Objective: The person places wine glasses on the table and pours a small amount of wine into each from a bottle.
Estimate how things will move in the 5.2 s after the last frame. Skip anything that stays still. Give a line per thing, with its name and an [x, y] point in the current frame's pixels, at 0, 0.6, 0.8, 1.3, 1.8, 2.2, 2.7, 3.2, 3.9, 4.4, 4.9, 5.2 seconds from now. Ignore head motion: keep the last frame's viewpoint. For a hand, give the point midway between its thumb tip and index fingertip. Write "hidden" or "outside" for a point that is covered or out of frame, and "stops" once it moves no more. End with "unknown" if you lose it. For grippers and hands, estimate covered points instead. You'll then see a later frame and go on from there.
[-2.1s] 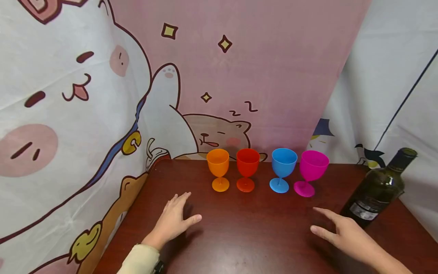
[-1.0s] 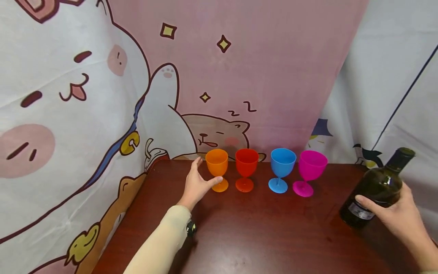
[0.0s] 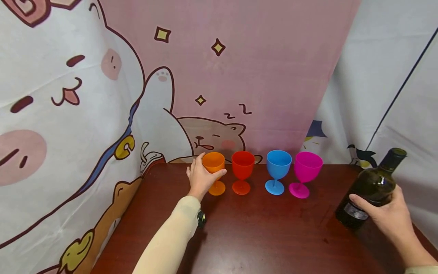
orange plastic goblet: [214, 170] [227, 180] [232, 183] [234, 186] stops
dark green wine bottle: [370, 190] [370, 190] [371, 191] [371, 190] [355, 184] [326, 172] [301, 168] [298, 171] stops
left hand: [219, 161] [232, 172] [238, 176] [241, 179] stops
right hand: [368, 186] [368, 187] [371, 188] [370, 188] [357, 182] [329, 174] [305, 169] [293, 171] stops

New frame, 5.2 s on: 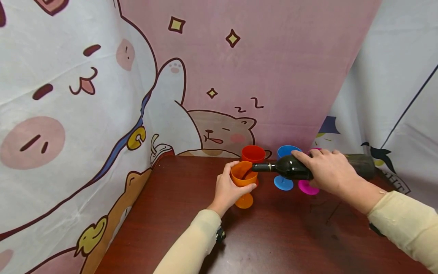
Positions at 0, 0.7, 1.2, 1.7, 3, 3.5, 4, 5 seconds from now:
dark green wine bottle: [311, 167] [311, 167] [312, 168] [312, 168] [313, 169] [313, 169] [296, 173] [357, 169]
right hand: [305, 169] [306, 170] [306, 170] [307, 171] [308, 172] [308, 171] [296, 173] [356, 171]

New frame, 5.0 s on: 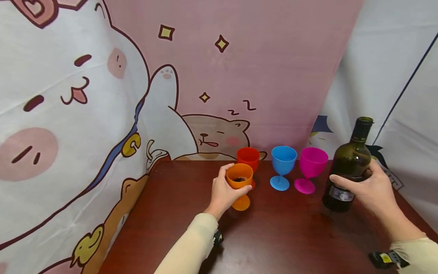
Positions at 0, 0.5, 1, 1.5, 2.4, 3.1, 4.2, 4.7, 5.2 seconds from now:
orange plastic goblet: [240, 182] [240, 182] [240, 182] [240, 182] [218, 172] [206, 162] stops
red plastic goblet: [249, 161] [249, 161] [249, 161] [249, 161] [249, 161] [249, 161] [249, 161] [250, 163] [246, 170]
dark green wine bottle: [349, 167] [363, 181] stops
left hand: [247, 175] [247, 175] [247, 175] [246, 175] [223, 165] [209, 155] [250, 155] [251, 155] [249, 163]
right hand: [348, 169] [363, 179] [363, 179] [371, 169] stops

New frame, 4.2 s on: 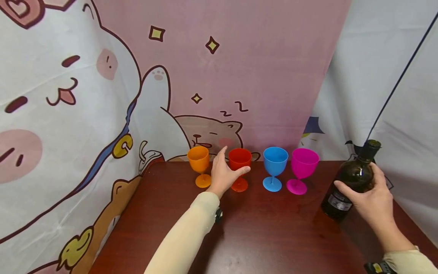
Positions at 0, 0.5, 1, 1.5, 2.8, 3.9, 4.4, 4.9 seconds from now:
red plastic goblet: [240, 165] [239, 164] [235, 172] [235, 181] [232, 182] stops
dark green wine bottle: [352, 181] [352, 182] [352, 181] [352, 182] [300, 173] [299, 178] stops
left hand: [242, 156] [243, 156] [241, 165] [242, 174] stops
right hand: [360, 171] [360, 171] [361, 172] [361, 172] [293, 173] [284, 181] stops

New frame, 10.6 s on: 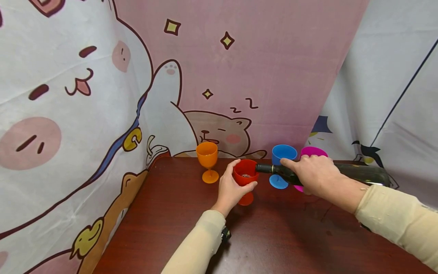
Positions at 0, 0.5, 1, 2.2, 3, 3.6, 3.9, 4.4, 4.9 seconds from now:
red plastic goblet: [246, 178] [246, 177] [246, 178] [246, 178] [246, 178] [247, 178] [247, 178] [247, 177] [238, 164]
dark green wine bottle: [316, 174] [316, 174] [316, 174] [316, 174] [294, 174] [386, 172] [387, 179] stops
left hand: [252, 171] [253, 171] [253, 171] [253, 171] [253, 170] [253, 171] [253, 171] [253, 170] [244, 157]
right hand: [297, 178] [297, 178] [297, 178] [298, 179] [290, 165] [392, 163] [396, 170] stops

